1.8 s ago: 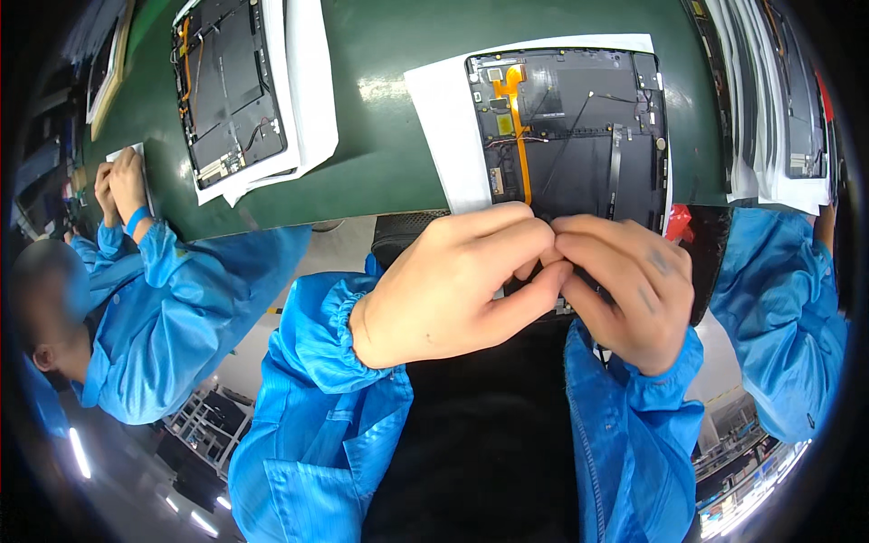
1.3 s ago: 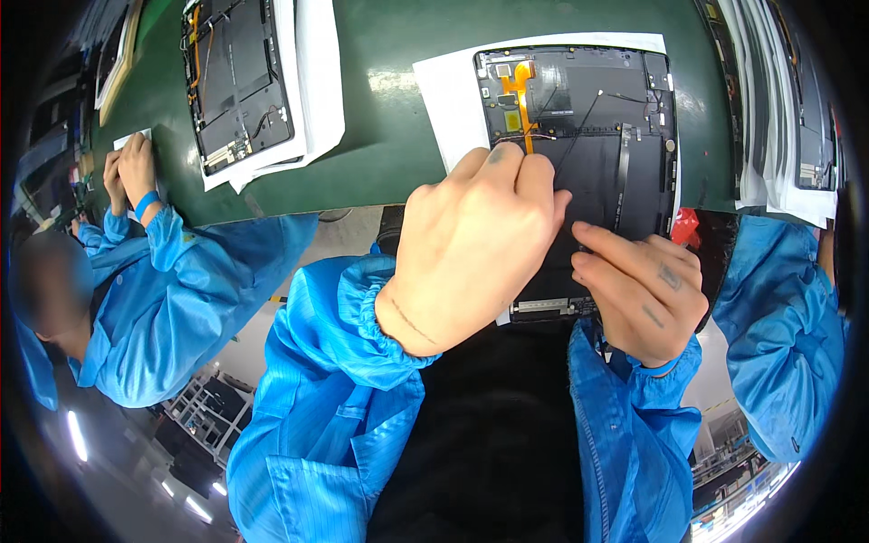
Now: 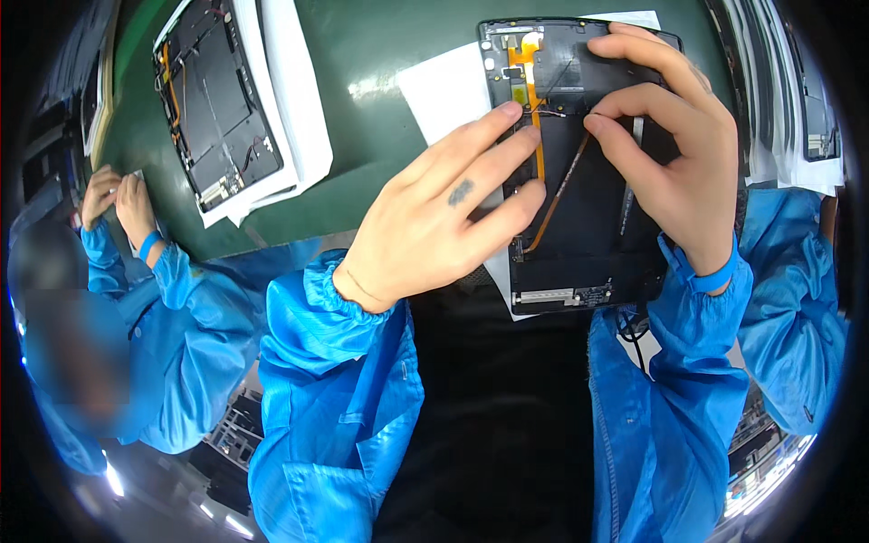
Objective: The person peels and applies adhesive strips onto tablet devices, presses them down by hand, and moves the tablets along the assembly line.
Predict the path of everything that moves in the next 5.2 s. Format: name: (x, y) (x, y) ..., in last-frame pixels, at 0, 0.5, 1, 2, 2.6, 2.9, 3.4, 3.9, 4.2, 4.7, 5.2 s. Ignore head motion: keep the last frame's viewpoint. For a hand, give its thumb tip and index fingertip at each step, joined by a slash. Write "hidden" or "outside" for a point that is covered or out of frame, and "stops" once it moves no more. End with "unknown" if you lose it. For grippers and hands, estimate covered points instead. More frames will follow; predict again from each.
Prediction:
black tablet housing: (584, 163) (601, 157) (609, 155) (610, 150) (593, 150) (593, 150) (593, 150) (593, 150) (593, 150) (593, 150) (581, 151)
white adhesive backing strip: hidden hidden hidden hidden hidden (624, 259) (622, 252) (678, 268) (709, 261) hidden hidden
left hand: (489, 205)/(525, 187) (522, 245)/(569, 211) (545, 240)/(588, 199) (565, 209)/(607, 145) (551, 202)/(580, 166) (602, 301)/(618, 283) (603, 312)/(625, 281) (573, 354)/(608, 335) (567, 374)/(609, 355) (543, 424)/(561, 406) (542, 272)/(548, 236)
right hand: (619, 119)/(620, 114) (631, 124)/(631, 116) (642, 130)/(643, 119) (639, 121)/(637, 102) (679, 150)/(688, 149) (597, 308)/(614, 305) (646, 280)/(648, 279) (719, 256)/(720, 253) (753, 268)/(756, 258) (594, 388)/(601, 385) (636, 123)/(645, 100)

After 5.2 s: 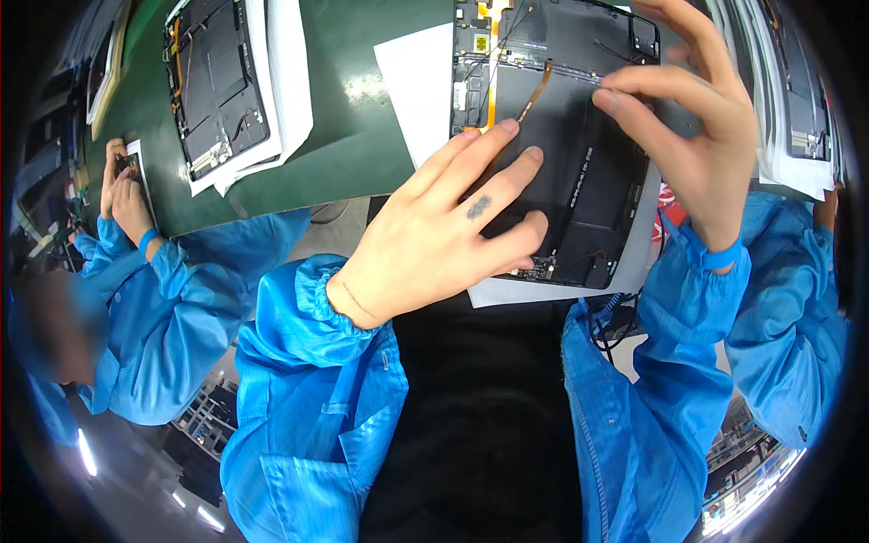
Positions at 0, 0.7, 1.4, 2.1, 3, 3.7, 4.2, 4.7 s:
black tablet housing: (557, 129) (556, 129) (556, 119) (561, 118) (573, 118) (555, 132) (562, 181) (235, 63)
white protective sheet: (418, 98) (418, 98) (418, 98) (418, 98) (418, 98) (418, 98) (439, 141) (337, 37)
left hand: (519, 262)/(524, 222) (497, 270)/(549, 249) (529, 263)/(558, 209) (545, 233)/(574, 169) (564, 179)/(596, 113) (446, 224)/(469, 201) (478, 202)/(500, 221) (157, 96)/(164, 88)
right hand: (615, 104)/(624, 80) (595, 91)/(597, 69) (602, 86)/(608, 66) (606, 93)/(603, 75) (610, 81)/(604, 58) (642, 42)/(622, 11) (625, 61)/(609, 46) (685, 124)/(683, 110)

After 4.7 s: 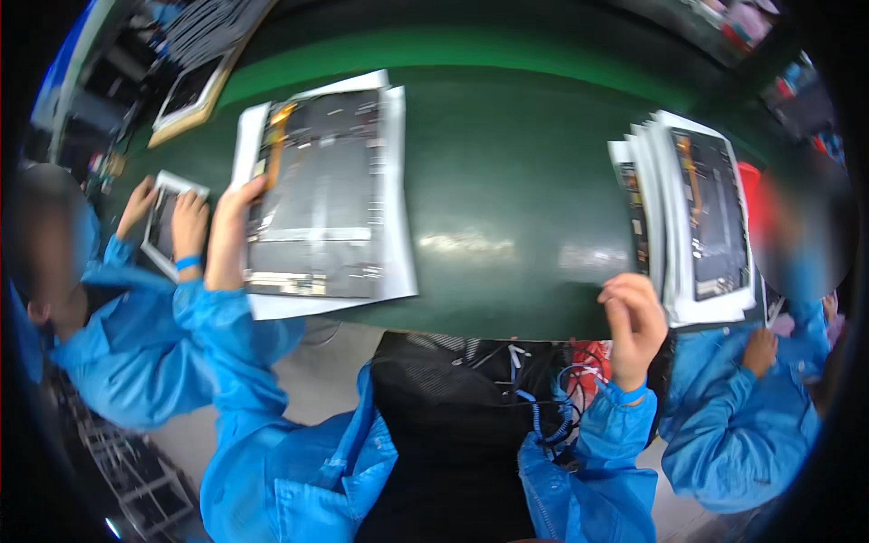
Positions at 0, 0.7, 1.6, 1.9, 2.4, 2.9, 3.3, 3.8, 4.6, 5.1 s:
white protective sheet: (394, 210) (366, 191) (366, 191) (366, 191) (366, 191) (366, 191) (366, 191) (366, 191) (366, 191) hidden
black tablet housing: (711, 213) (706, 207) (559, 275) (528, 313) (527, 299) stops
white protective sheet: (706, 312) (673, 222) (483, 268) (460, 299) (458, 283) stops
white adhesive backing strip: hidden hidden hidden hidden (520, 310) (509, 342) (504, 339) (505, 333) (562, 323) hidden
left hand: (258, 182)/(260, 177) (367, 244)/(375, 218) (528, 320)/(532, 308) (495, 357)/(497, 348) (484, 358)/(501, 370) (505, 366)/(519, 357) (496, 369)/(515, 361) (495, 363)/(516, 353) (493, 371)/(512, 363) (497, 369)/(492, 375)
right hand: (608, 298)/(606, 290) (700, 311)/(704, 300) (559, 413)/(571, 406) (539, 283)/(543, 267) (540, 307)/(540, 295) (523, 369)/(521, 351) (515, 372)/(516, 347) (522, 354)/(517, 339) (584, 316)/(582, 308) (552, 370)/(547, 342)

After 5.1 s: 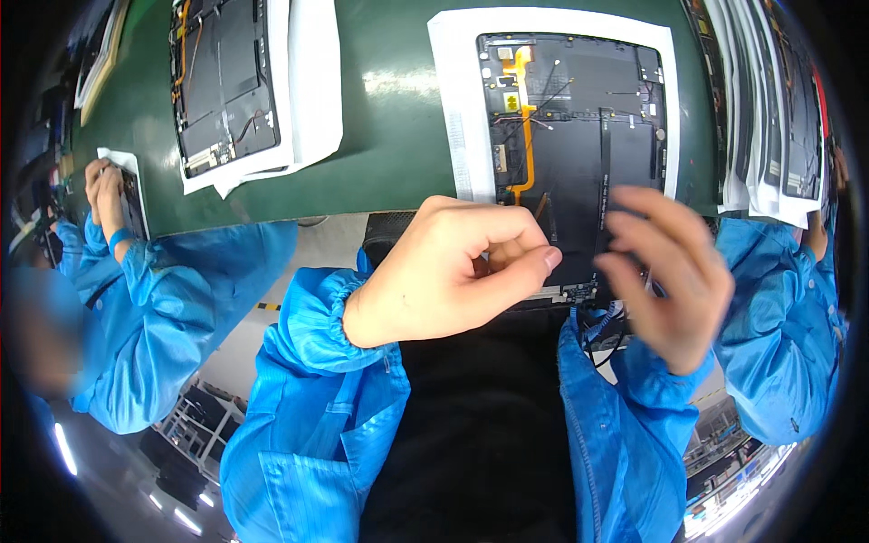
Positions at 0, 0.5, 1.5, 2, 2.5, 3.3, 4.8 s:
black tablet housing: (573, 156) (577, 173) stops
white adhesive backing strip: hidden hidden hidden hidden hidden (604, 203) (595, 252)
left hand: (540, 260)/(532, 269) (524, 258)/(524, 206) (532, 255)/(565, 193) (533, 238)/(573, 178) (545, 213)/(581, 149) (572, 292)/(587, 272) (571, 301)/(596, 276)
right hand: (613, 260)/(613, 223) (601, 165)/(605, 149) (602, 148)/(609, 136) (600, 145)/(604, 135) (615, 147)/(622, 126) (616, 139)/(620, 126) (603, 290)/(614, 271)

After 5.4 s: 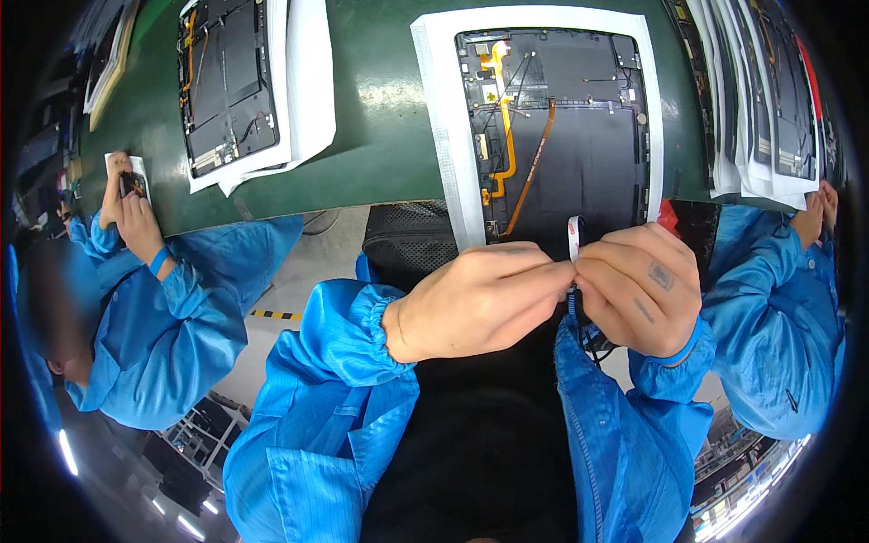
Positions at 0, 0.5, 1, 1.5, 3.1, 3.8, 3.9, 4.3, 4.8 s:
black tablet housing: (557, 149) (557, 149) (557, 149) (557, 149) (549, 153) (545, 148) (549, 151) (550, 159) (540, 164)
white adhesive backing strip: (573, 240) (578, 247) (643, 258) (585, 306) hidden hidden hidden hidden hidden
left hand: (551, 288)/(569, 271) (552, 299)/(571, 281) (518, 380)/(548, 375) (549, 385)/(577, 375) (520, 258)/(553, 247) (520, 268)/(555, 243) (521, 266)/(560, 246) (513, 269)/(559, 245) (515, 259)/(561, 219)
right hand: (588, 277)/(591, 256) (589, 274)/(591, 266) (701, 243)/(706, 240) (588, 364)/(591, 344) (584, 124)/(591, 107) (582, 108)/(592, 95) (585, 112)/(595, 96) (584, 125)/(592, 108) (580, 126)/(585, 112)

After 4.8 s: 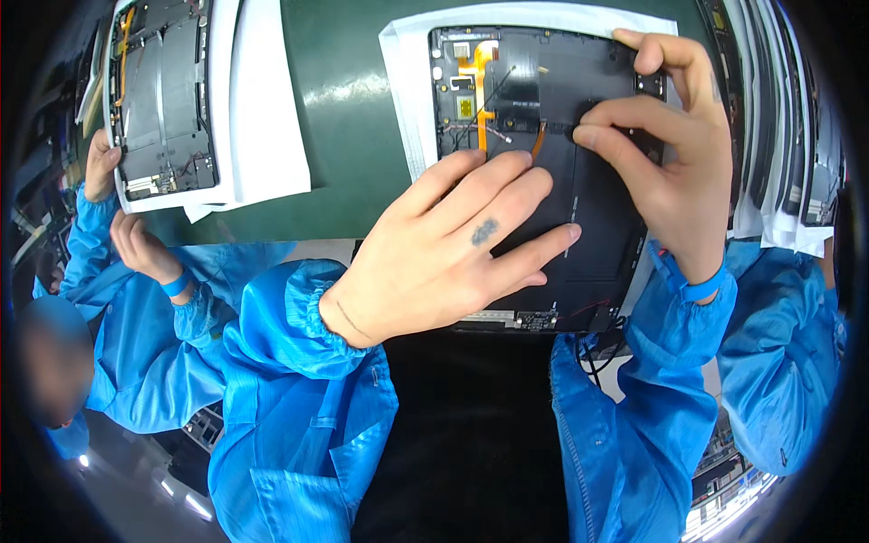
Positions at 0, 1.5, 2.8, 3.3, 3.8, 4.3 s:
black tablet housing: (546, 179) (546, 171) (168, 107) (188, 95) stops
white protective sheet: (411, 102) (424, 116) (271, 94) (261, 71) stops
white protective sheet: hidden hidden hidden (827, 240) (806, 105) (801, 80)
left hand: (511, 284)/(565, 246) (467, 281)/(481, 220) (140, 175)/(137, 164) (154, 170)/(136, 143) (253, 187)/(250, 134) (507, 241)/(544, 166)
right hand: (595, 139)/(602, 123) (604, 103)/(619, 47) (666, 255)/(663, 234) (735, 313)/(756, 309) (800, 250)/(819, 216) (801, 300)/(783, 275)

